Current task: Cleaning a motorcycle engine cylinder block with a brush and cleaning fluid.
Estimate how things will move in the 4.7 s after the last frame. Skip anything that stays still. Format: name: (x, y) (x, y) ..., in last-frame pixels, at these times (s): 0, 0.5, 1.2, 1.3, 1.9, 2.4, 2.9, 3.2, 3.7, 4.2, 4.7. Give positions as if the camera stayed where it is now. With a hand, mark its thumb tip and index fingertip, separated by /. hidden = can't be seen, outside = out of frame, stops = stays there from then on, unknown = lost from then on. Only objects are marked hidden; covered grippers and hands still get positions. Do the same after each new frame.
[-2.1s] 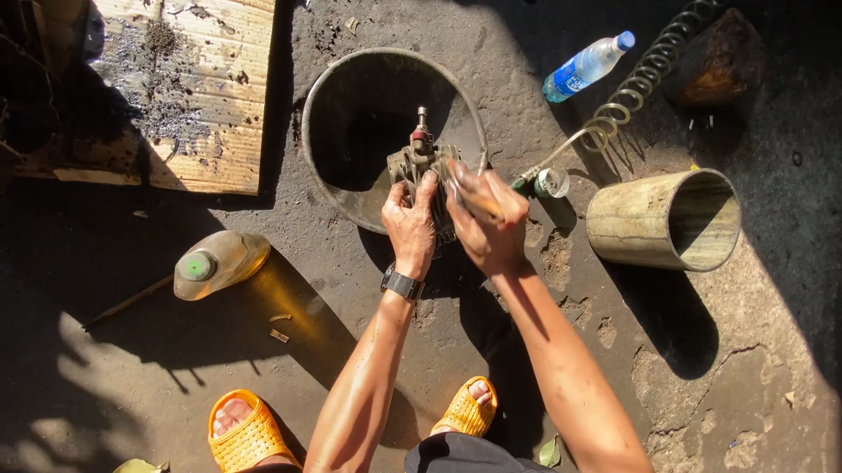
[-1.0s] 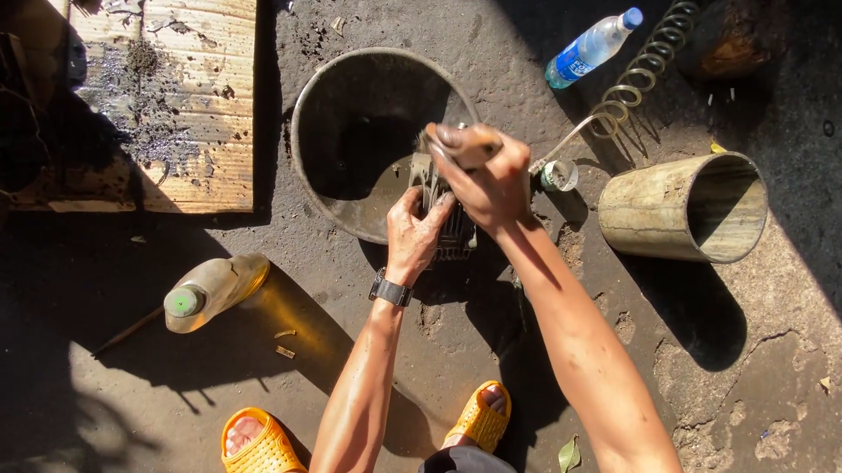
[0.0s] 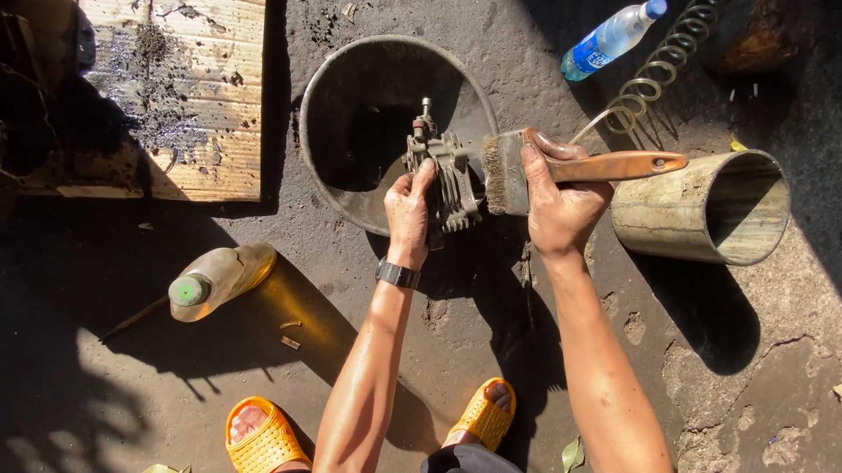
finned metal engine cylinder block: (445, 181) (402, 162) (365, 134) (358, 126) (364, 137) (393, 155) (389, 153) (399, 152) (389, 152) (390, 146) (386, 143)
wooden-handled paintbrush: (559, 171) (550, 215) (497, 244) (485, 236) (442, 246) (547, 263) (583, 172) (568, 164) (606, 160) (428, 128) (402, 132)
left hand: (428, 167)/(431, 170) (377, 159)/(380, 164) (327, 121)/(335, 113) (316, 118)/(332, 110) (329, 127)/(337, 119) (375, 147)/(385, 141) (370, 139)/(368, 148) (376, 152)/(351, 189) (372, 171)/(354, 113) (386, 176)/(354, 118) (381, 164)/(360, 122)
right hand: (526, 148)/(535, 137) (527, 198)/(534, 190) (485, 228)/(481, 231) (474, 218)/(470, 220) (429, 230)/(432, 241) (549, 249)/(528, 258) (585, 169)/(587, 173) (569, 169)/(576, 178) (593, 164)/(594, 166) (427, 135)/(418, 125) (414, 143)/(406, 136)

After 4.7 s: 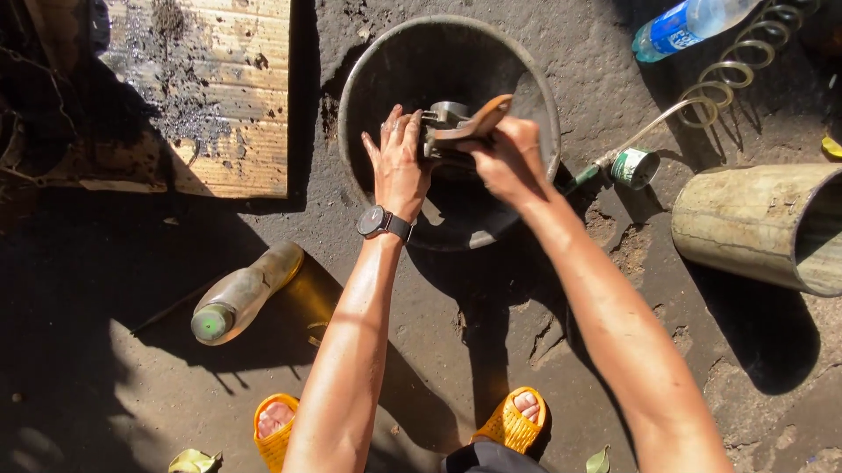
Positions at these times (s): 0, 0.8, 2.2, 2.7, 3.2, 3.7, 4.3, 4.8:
finned metal engine cylinder block: (445, 135) (457, 134) (458, 144) (450, 141) (447, 143) (448, 144) (442, 141) (464, 146)
wooden-handled paintbrush: (467, 129) (476, 168) (503, 115) (476, 108) (481, 116) (463, 123) (468, 117) (517, 144)
left hand: (437, 158)/(417, 110) (421, 157)/(417, 106) (423, 163)/(418, 112) (410, 160)/(415, 112) (411, 155)/(414, 111) (421, 162)/(413, 116) (423, 165)/(412, 115) (474, 193)/(451, 105)
right hand: (480, 142)/(471, 134) (486, 160)/(480, 170) (483, 115)/(487, 110) (469, 114)/(467, 105) (468, 119)/(459, 110) (475, 117)/(479, 127) (479, 110)/(477, 124) (514, 151)/(506, 143)

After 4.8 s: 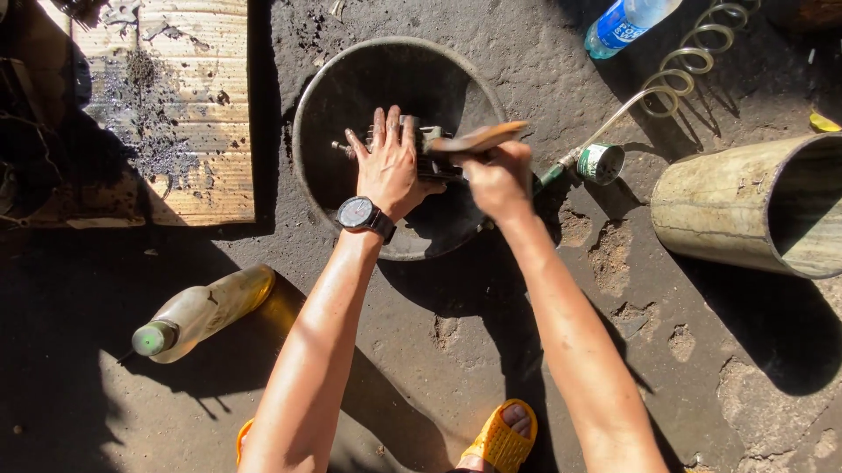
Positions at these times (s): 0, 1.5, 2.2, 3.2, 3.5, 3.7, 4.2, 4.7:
wooden-handled paintbrush: (467, 142) (449, 130) (479, 151) (499, 153) (482, 163) (435, 165) (484, 166) (475, 154)
left hand: (440, 195)/(406, 114) (437, 184)/(411, 117) (433, 184)/(414, 117) (424, 184)/(412, 118) (425, 182)/(413, 117) (432, 182)/(411, 117) (426, 184)/(408, 118) (425, 187)/(412, 120)
right hand: (465, 149)/(456, 142) (448, 129)/(453, 130) (464, 149)/(463, 153) (482, 153)/(482, 159) (472, 161)/(472, 171) (446, 157)/(448, 172) (475, 163)/(472, 164) (470, 158)/(469, 161)

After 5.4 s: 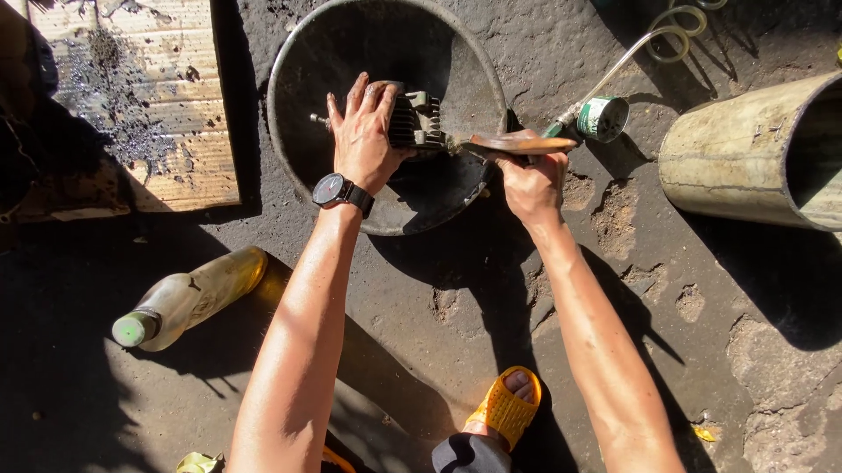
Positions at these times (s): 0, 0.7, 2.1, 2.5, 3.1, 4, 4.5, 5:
finned metal engine cylinder block: (403, 121) (404, 122) (389, 94) (397, 115) (400, 114) (406, 116) (430, 125) (430, 125)
wooden-handled paintbrush: (509, 146) (503, 164) (511, 267) (666, 132) (596, 114) (580, 127) (586, 129) (593, 139)
small cut plastic cup with green label: (603, 118) (603, 118) (603, 118) (603, 118) (603, 118) (603, 118) (603, 118) (573, 162)
left hand: (416, 158)/(395, 84) (416, 154)/(396, 83) (381, 116)/(347, 63) (380, 147)/(362, 79) (385, 144)/(369, 89) (401, 158)/(378, 63) (562, 185)/(560, 156) (570, 172)/(553, 153)
right hand: (493, 138)/(491, 143) (493, 157)/(494, 157) (495, 269)/(494, 263) (652, 136)/(655, 136) (607, 109)/(601, 111) (601, 118)/(592, 117) (595, 123)/(598, 125) (596, 139)/(601, 137)

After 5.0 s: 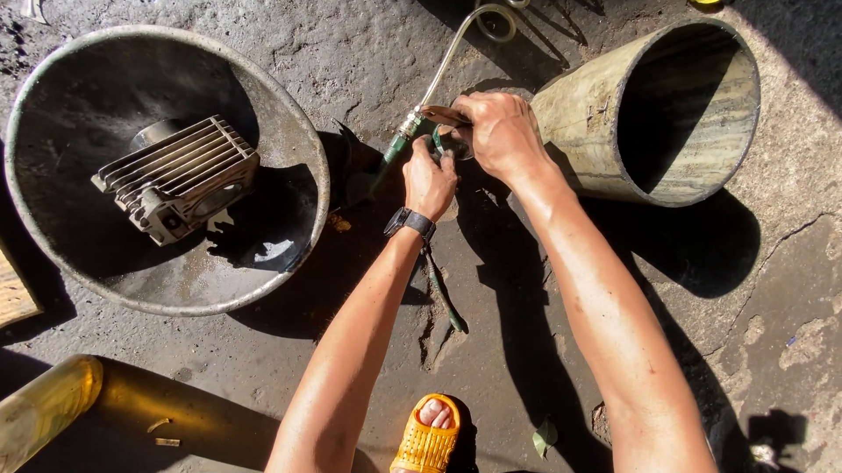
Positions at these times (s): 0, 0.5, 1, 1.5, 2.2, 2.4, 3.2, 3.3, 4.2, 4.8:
finned metal engine cylinder block: (179, 176) (179, 176) (206, 155) (204, 138) (199, 138) (203, 138) (201, 142) (203, 143) (205, 146) (212, 144)
wooden-handled paintbrush: (447, 118) (498, 96) (523, 86) (211, 100) (199, 93) (238, 72) (211, 68) (218, 73) (278, 85) (294, 85)
small cut plastic cup with green label: (447, 142) (462, 116) stops
left hand: (446, 154)/(424, 136) (332, 194)/(327, 168) (225, 210)/(77, 123) (212, 180)/(133, 120) (210, 181)/(134, 120) (209, 180)/(133, 123) (206, 182)/(132, 123) (205, 187)/(134, 127) (215, 183)/(139, 128) (218, 187)/(143, 126)
right hand: (448, 118)/(456, 113) (491, 95)/(492, 108) (506, 108)/(512, 102) (197, 104)/(207, 102) (193, 98)/(197, 112) (228, 68)/(226, 66) (223, 83)/(183, 83) (238, 71)/(205, 75) (296, 102)/(262, 99) (307, 106)/(284, 95)

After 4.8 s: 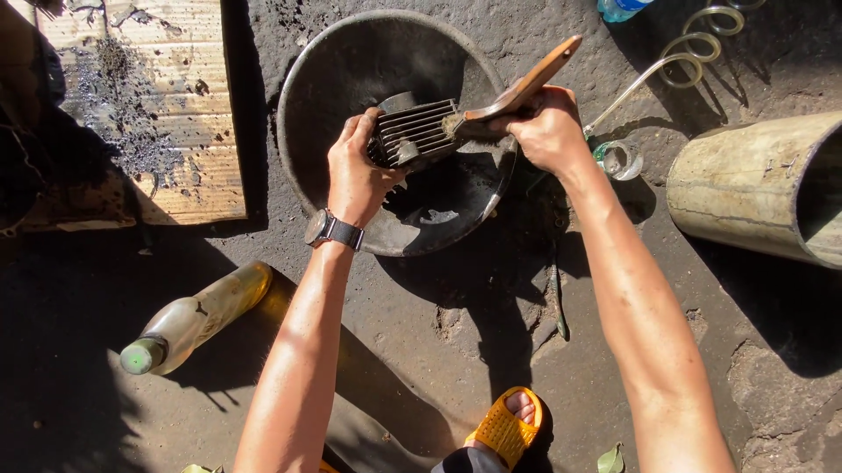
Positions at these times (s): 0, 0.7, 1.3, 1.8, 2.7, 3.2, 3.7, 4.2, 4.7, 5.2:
wooden-handled paintbrush: (504, 104) (495, 101) (494, 101) (457, 109) (499, 115) (502, 106) (399, 87) (458, 74) (443, 96) (485, 91)
right hand: (507, 122)/(492, 110) (503, 111)/(480, 106) (499, 104)/(478, 104) (478, 114)/(462, 119) (510, 119)/(485, 114) (505, 120)/(484, 117) (430, 127)/(393, 104) (470, 97)/(445, 81) (425, 118)/(424, 106) (473, 109)/(459, 98)

